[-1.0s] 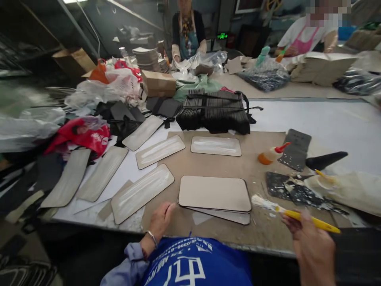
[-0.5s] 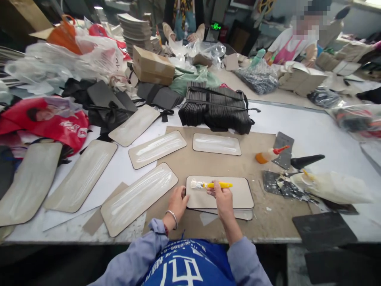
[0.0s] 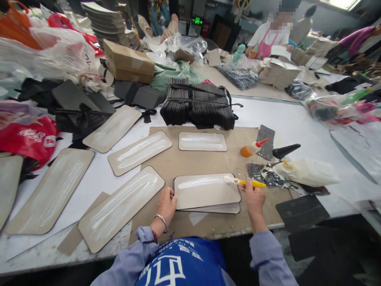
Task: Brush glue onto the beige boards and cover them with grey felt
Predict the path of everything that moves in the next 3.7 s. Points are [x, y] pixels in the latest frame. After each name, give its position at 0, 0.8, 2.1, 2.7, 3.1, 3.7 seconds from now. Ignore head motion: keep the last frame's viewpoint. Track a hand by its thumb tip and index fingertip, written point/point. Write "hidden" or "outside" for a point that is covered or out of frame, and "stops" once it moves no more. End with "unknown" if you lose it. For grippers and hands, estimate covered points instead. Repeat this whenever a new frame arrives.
yellow-handled glue brush: [245, 183] hidden [199, 195] [239, 209] [199, 204] [193, 220]
left hand: [173, 197]/[173, 196] [174, 200]/[172, 201] [179, 207]/[181, 198] [176, 208]/[178, 202] [177, 208]/[178, 202] [177, 203]/[179, 204]

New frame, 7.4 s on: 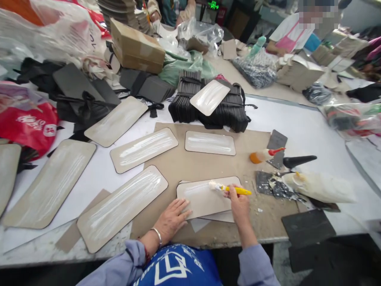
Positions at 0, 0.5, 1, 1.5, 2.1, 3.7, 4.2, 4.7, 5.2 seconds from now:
yellow-handled glue brush: [230, 189] [233, 209] [186, 230] [197, 216] [248, 199] hidden [200, 171] [218, 153] [219, 161]
beige rounded board: [210, 197] [209, 198] [211, 198] [211, 198] [207, 200] hidden [217, 167] [213, 168] [213, 168]
left hand: [185, 220]/[191, 212] [178, 208]/[176, 198] [172, 206]/[179, 198] [176, 205]/[178, 204] [172, 208]/[171, 212] [183, 209]/[186, 199] [181, 210]/[189, 200] [183, 189]/[186, 183] [185, 178]/[187, 173]
right hand: [229, 185]/[229, 185] [232, 209]/[229, 206] [185, 231]/[181, 227] [198, 214]/[196, 212] [253, 198]/[249, 195] unknown

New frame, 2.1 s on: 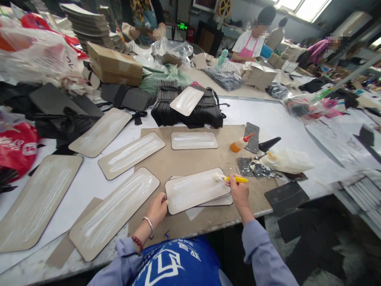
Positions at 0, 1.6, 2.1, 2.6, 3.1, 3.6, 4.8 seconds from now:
yellow-handled glue brush: [230, 179] hidden [188, 165] [199, 144] [202, 152] [231, 151] [276, 155]
beige rounded board: [198, 190] hidden [203, 160] [199, 161] stops
left hand: [166, 202]/[165, 204] [176, 201]/[178, 192] [175, 204]/[181, 193] [174, 182]/[176, 178] [176, 174]/[177, 169] [175, 173]/[175, 170] [191, 207]/[199, 192]

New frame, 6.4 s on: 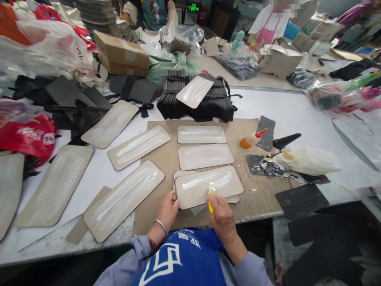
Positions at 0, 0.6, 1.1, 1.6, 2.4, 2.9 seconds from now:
yellow-handled glue brush: [211, 199] [186, 213] [235, 194] [232, 197] [206, 208] [193, 188]
right hand: [211, 203]/[207, 196] [186, 217]/[181, 212] [236, 194]/[234, 193] [228, 200]/[225, 194] [206, 207]/[206, 203] [199, 185]/[200, 184]

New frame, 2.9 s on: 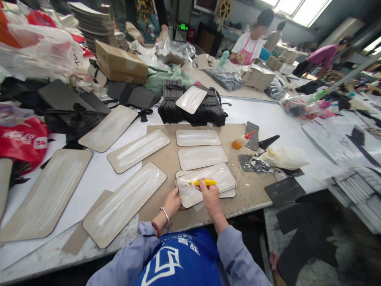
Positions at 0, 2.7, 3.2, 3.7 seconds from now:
yellow-handled glue brush: [198, 183] [151, 187] [199, 176] [224, 170]
beige rounded board: [206, 184] [40, 234] [34, 244] [57, 239]
left hand: [184, 199]/[186, 193] [29, 241]/[50, 217] [31, 283]/[33, 276] [78, 253]/[77, 251]
right hand: [204, 179]/[203, 180] [132, 199]/[157, 194] unknown

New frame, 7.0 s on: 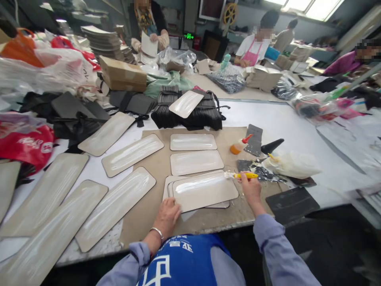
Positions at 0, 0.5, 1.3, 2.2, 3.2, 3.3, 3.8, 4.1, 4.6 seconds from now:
yellow-handled glue brush: [241, 176] [238, 203] [239, 207] [244, 200] [185, 194] [181, 201] [191, 211] [227, 197] [237, 199]
beige rounded board: [205, 191] [203, 190] [211, 194] [204, 196] [203, 194] [202, 192] [202, 194] [200, 194] [198, 194]
left hand: [178, 210]/[180, 209] [174, 205]/[174, 199] [176, 207]/[178, 207] [171, 207]/[171, 205] stops
right hand: [241, 172]/[240, 175] [235, 191]/[235, 194] [236, 195]/[237, 200] [243, 200]/[244, 197] [186, 198]/[183, 192] [179, 204]/[176, 199] [196, 211]/[192, 209] [224, 195]/[223, 193] [238, 196]/[234, 194]

